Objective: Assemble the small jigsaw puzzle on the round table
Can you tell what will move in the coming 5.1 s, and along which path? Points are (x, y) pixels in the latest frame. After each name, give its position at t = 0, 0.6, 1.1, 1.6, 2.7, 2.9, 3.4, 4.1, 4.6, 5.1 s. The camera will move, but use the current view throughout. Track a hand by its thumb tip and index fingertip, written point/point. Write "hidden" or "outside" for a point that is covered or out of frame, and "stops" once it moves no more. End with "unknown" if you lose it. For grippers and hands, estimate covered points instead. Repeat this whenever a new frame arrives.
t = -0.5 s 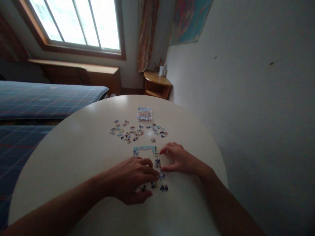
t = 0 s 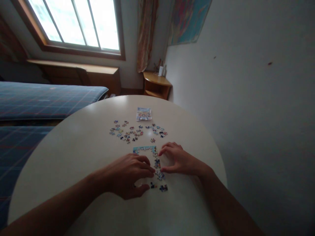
left hand: (147, 189)/(157, 183) (146, 183)/(159, 173) (147, 185)/(159, 174) (148, 186)/(159, 177) (151, 176)/(155, 176) (151, 175)/(155, 175) (140, 153)/(143, 153) (134, 140)/(135, 139) (132, 138)/(133, 139) (131, 137)/(132, 138)
right hand: (163, 172)/(160, 157) (163, 173)/(159, 159) (163, 177)/(162, 170) (162, 175)/(162, 173) (155, 141)/(154, 139) (153, 141)/(152, 139) (154, 140)/(152, 139) (154, 139)/(152, 138) (155, 140)/(152, 139) (160, 137)/(156, 135)

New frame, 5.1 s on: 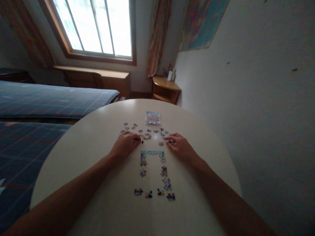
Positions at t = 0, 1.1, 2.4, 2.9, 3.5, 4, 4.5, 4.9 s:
small multicolored puzzle piece: (140, 141) (154, 148) (140, 141) (137, 144) stops
navy and white puzzle piece: hidden hidden hidden (130, 140) (130, 140) (132, 141) (149, 150) (150, 151)
left hand: (139, 141)/(140, 141) (151, 148)/(152, 149) (137, 142)/(142, 140) (121, 140)/(124, 142) (130, 142)/(130, 141) (131, 141)/(133, 142) (148, 149)/(148, 150) (149, 150)/(149, 150)
right hand: (168, 142)/(164, 140) (157, 149)/(153, 147) (161, 146)/(158, 143) (164, 145)/(160, 143) (165, 146)/(161, 144) (165, 146)/(161, 143) (151, 155)/(151, 146) (152, 154)/(152, 150)

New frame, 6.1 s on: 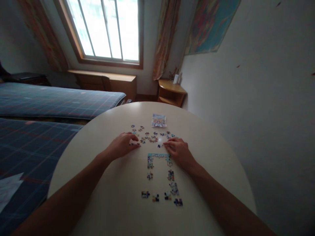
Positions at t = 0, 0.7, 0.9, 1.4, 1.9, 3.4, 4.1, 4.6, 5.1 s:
blue-green puzzle edge piece: hidden hidden hidden (130, 133) (130, 132) (147, 140) (156, 155) (153, 164) (150, 169)
mottled lavender puzzle piece: (150, 176) (150, 176) (150, 176) (150, 176) (150, 176) (150, 176) (150, 176) (150, 177) (149, 184)
left hand: (137, 145)/(137, 143) (134, 139)/(134, 137) (134, 138)/(133, 136) (128, 134)/(130, 131) (129, 133)/(130, 130) (147, 141)/(146, 143) (156, 153)/(154, 156) (150, 180)/(153, 144) (148, 173)/(148, 143)
right hand: (166, 146)/(163, 145) (170, 145)/(167, 144) (170, 146)/(167, 143) (177, 143)/(176, 136) (183, 143)/(183, 137) (169, 146)/(167, 139) (157, 160)/(157, 154) (154, 169)/(153, 163) (151, 175)/(150, 168)

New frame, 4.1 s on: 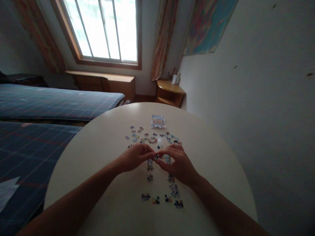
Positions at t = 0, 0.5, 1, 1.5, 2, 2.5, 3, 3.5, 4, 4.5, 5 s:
blue-green puzzle edge piece: (156, 156) (153, 165) (150, 170) (150, 171) (150, 171) (149, 171) (149, 171) (149, 171) (149, 171) (150, 169) (150, 166)
mottled lavender puzzle piece: (150, 178) (150, 179) (149, 185) (149, 185) (149, 185) (149, 185) (149, 186) (151, 183) stops
left hand: (156, 154)/(154, 157) (150, 182)/(153, 145) (147, 174)/(147, 145) (147, 172)/(148, 144) (148, 171)/(148, 145) (148, 167)/(147, 143) (145, 165)/(144, 140) (147, 173)/(146, 142) (144, 168)/(144, 140) (151, 172)/(152, 145) unknown
right hand: (157, 161)/(157, 155) (154, 171)/(153, 164) (150, 177)/(150, 170) (152, 177)/(152, 171) (152, 176)/(154, 171) (154, 174)/(155, 174) (151, 192)/(152, 181) (153, 188)/(152, 181) (148, 204)/(144, 195) (153, 191)/(151, 186) (164, 168)/(158, 154)

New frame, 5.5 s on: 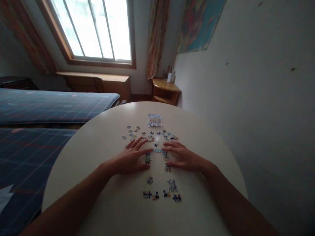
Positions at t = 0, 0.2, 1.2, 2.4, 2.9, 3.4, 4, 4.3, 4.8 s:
left hand: (147, 167)/(152, 149) (148, 167)/(153, 150) (150, 185)/(151, 149) (132, 144)/(129, 132) (125, 137)/(125, 130) (128, 136)/(128, 130) (125, 139)/(123, 124) (126, 136)/(128, 124) (122, 135)/(126, 125)
right hand: (168, 165)/(161, 150) (168, 167)/(161, 150) (160, 179)/(153, 161) (178, 138)/(176, 137) (179, 135)/(179, 134) stops

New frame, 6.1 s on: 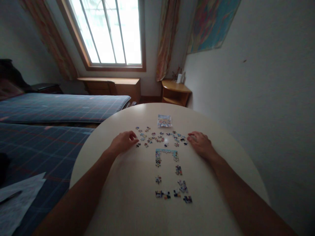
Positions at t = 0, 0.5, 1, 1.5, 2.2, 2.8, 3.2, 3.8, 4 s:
dark purple puzzle piece: (137, 128) (137, 128) (137, 128) (137, 128) (136, 131) (145, 133) (162, 148) (159, 185) (158, 187)
left hand: (137, 140)/(135, 139) (135, 140)/(134, 138) (133, 136)/(134, 135) (134, 136)/(136, 124) (135, 132)/(135, 124) (146, 135)/(144, 130) (163, 152)/(162, 143) (156, 197)/(165, 151) (155, 197)/(163, 151)
right hand: (189, 137)/(189, 135) (189, 137)/(188, 135) (189, 137)/(188, 135) (188, 137)/(188, 135) (189, 137)/(188, 135) (183, 136)/(180, 134) (164, 151)/(162, 150) (163, 186)/(160, 190) (160, 186)/(159, 190)

